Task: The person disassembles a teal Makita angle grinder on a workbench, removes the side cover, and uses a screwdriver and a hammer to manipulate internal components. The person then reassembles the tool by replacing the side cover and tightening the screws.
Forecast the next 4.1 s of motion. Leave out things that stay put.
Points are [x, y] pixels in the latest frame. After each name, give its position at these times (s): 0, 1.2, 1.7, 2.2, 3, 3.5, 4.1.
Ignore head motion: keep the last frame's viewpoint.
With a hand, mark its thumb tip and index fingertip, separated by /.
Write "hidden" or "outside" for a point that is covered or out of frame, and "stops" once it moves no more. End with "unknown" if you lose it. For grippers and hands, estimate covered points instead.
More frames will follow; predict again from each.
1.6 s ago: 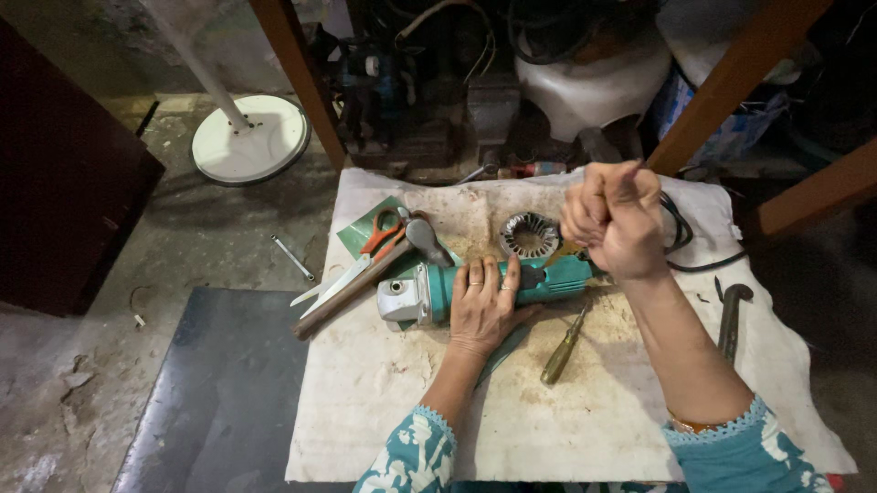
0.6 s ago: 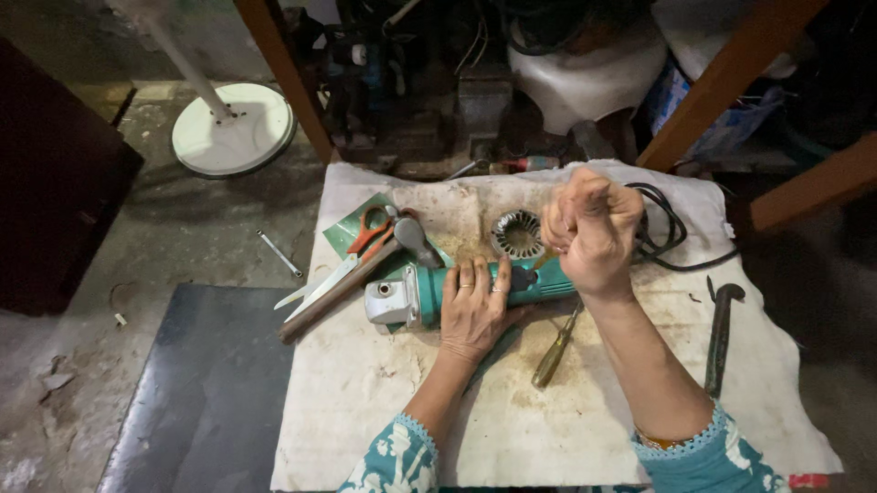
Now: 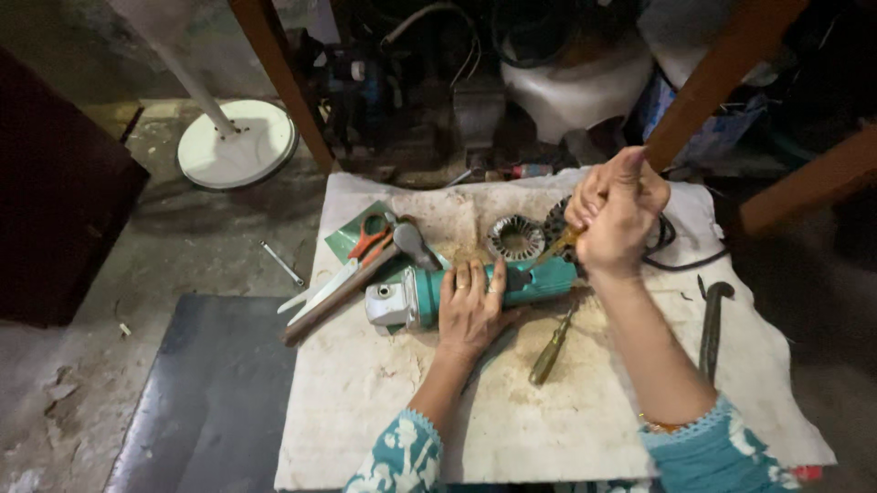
large yellow-handled screwdriver: [565, 241] [627, 363] stops
small olive-handled screwdriver: [552, 349] [542, 346] [557, 247] [560, 236] [557, 255] [546, 257] [533, 245]
right hand: [643, 151]/[610, 190] [550, 363]/[540, 341] [554, 254]/[563, 220] [556, 241]/[564, 212] [567, 262]/[558, 248] [529, 262]/[543, 255] [523, 227]/[502, 230]

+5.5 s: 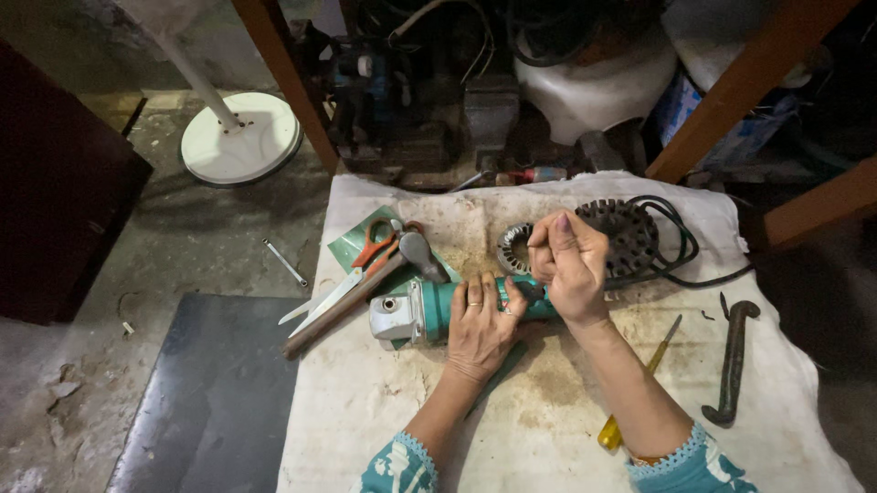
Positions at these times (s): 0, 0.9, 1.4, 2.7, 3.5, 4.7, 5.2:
teal angle grinder: [476, 305] [474, 309] [480, 310] [491, 343] [484, 325] [482, 321] [477, 327]
small olive-handled screwdriver: [548, 267] [567, 340] [579, 385] [631, 400] stops
dark metal bar with hooked ends: [733, 363] [733, 363] [733, 363] [733, 363] [733, 363] [657, 387] [634, 377]
left hand: [531, 315]/[508, 280] [507, 308]/[508, 282] [539, 329]/[508, 280] [539, 379]/[494, 307] [533, 355]/[509, 304] [526, 348]/[506, 293] [526, 358]/[501, 298]
right hand: [562, 221]/[536, 247] [567, 227]/[539, 250] [549, 396]/[556, 370] [631, 309]/[629, 304] [602, 310]/[600, 296] [664, 390]/[649, 373] [622, 378]/[629, 344]

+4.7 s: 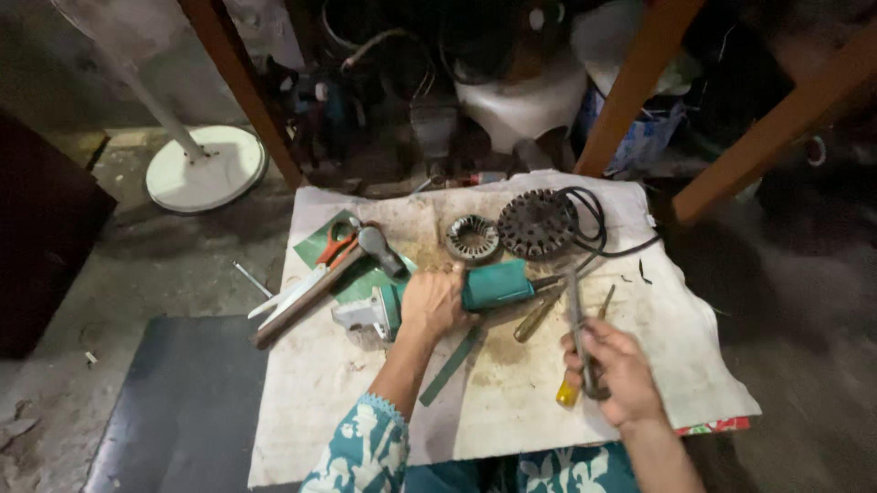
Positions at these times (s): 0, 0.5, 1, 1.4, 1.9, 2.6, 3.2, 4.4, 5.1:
dark metal bar with hooked ends: [582, 336] [566, 332] [554, 332] [550, 330] [551, 334] [583, 316] [573, 325] [581, 317] [626, 316]
right hand: [588, 337]/[576, 326] [556, 333]/[560, 306] [555, 329]/[553, 305] [551, 335]/[551, 311] [552, 335]/[554, 311] [575, 327]/[590, 300] [566, 338]/[578, 311] [572, 335]/[584, 305] [620, 329]/[638, 302]

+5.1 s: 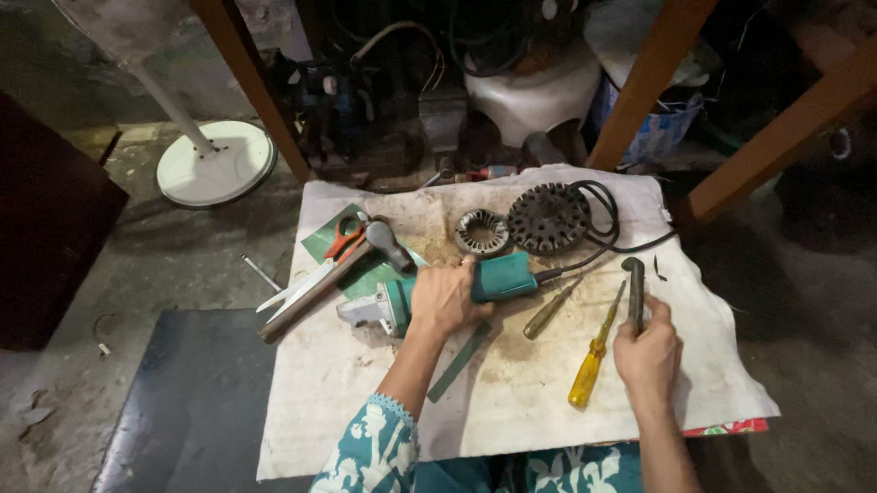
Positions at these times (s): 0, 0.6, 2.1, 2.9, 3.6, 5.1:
small olive-handled screwdriver: [550, 311] [550, 311] [563, 309] [538, 244] [516, 242] [496, 241]
dark metal bar with hooked ends: [636, 310] [621, 300] stops
left hand: [492, 311]/[464, 268] [478, 315]/[434, 263] [470, 298]/[471, 258] [506, 303]/[464, 258] stops
right hand: [630, 322]/[648, 295] [556, 330]/[551, 295] [569, 318]/[562, 295] [529, 249]/[552, 213] [514, 248]/[508, 218] [483, 214]/[478, 242]

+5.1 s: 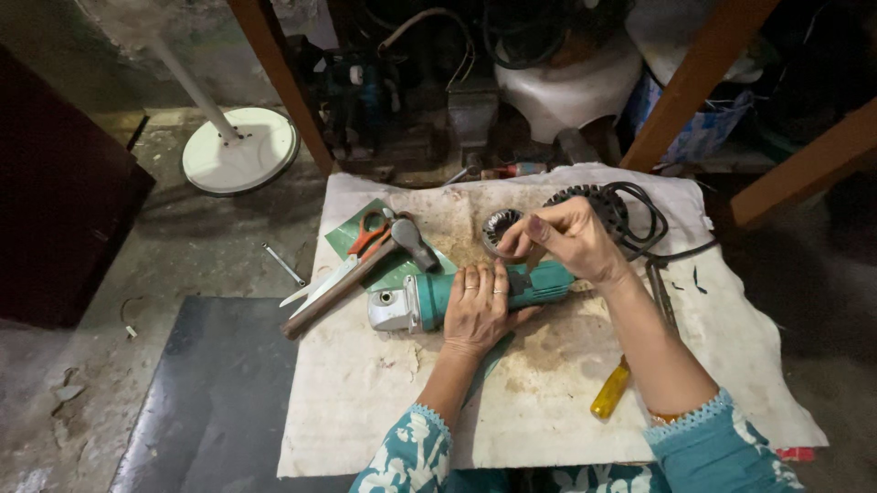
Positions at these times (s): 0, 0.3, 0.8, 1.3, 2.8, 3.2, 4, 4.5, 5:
large yellow-handled screwdriver: [626, 364] [626, 364] [626, 364] [626, 364] [626, 364] [626, 364] [608, 257] [568, 226] [575, 224]
small olive-handled screwdriver: [539, 249] [540, 255] [531, 256] [529, 256] [564, 270] [561, 339] stops
right hand: [527, 220]/[518, 249] [529, 217]/[517, 235] [518, 200]/[506, 233] [541, 188]/[522, 217] [538, 259]/[539, 268] [585, 377]/[568, 353] [604, 260]/[634, 208] [565, 222]/[587, 176] [557, 218]/[599, 167]

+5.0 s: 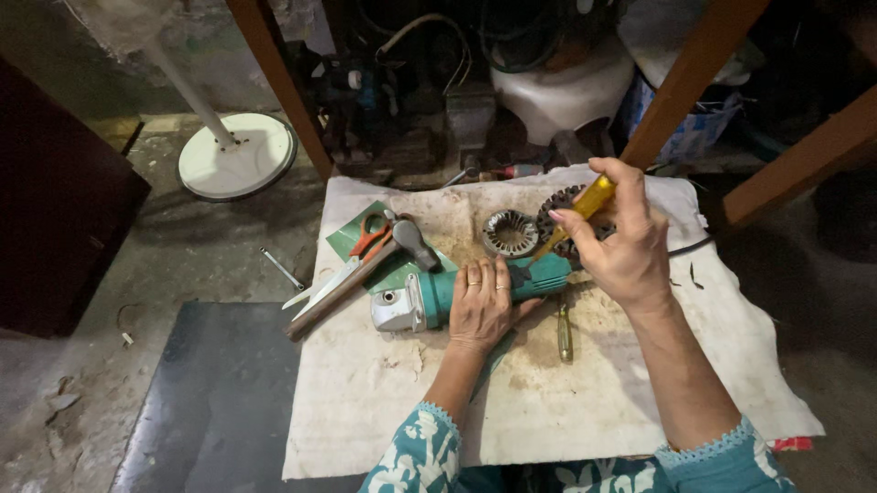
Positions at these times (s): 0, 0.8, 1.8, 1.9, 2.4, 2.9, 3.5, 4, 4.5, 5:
large yellow-handled screwdriver: [574, 216] [570, 215] [574, 220] [571, 228] [561, 232] [550, 230] [555, 231] [563, 235] [622, 315] [601, 353]
left hand: [537, 301]/[496, 256] [537, 301]/[495, 256] [535, 308]/[503, 275] [537, 311]/[497, 279] [529, 308]/[504, 276] [520, 307]/[494, 284] [520, 308]/[495, 289] [518, 309]/[496, 292] [497, 316]/[473, 265] [469, 322]/[430, 261]
right hand: [557, 212]/[595, 162] [546, 210]/[588, 161] [564, 199]/[597, 181] [578, 180]/[584, 195] [581, 169]/[549, 193] [585, 155]/[554, 198] [596, 157]/[561, 188] [607, 155]/[570, 184] [602, 322]/[579, 314] [549, 329]/[566, 312]

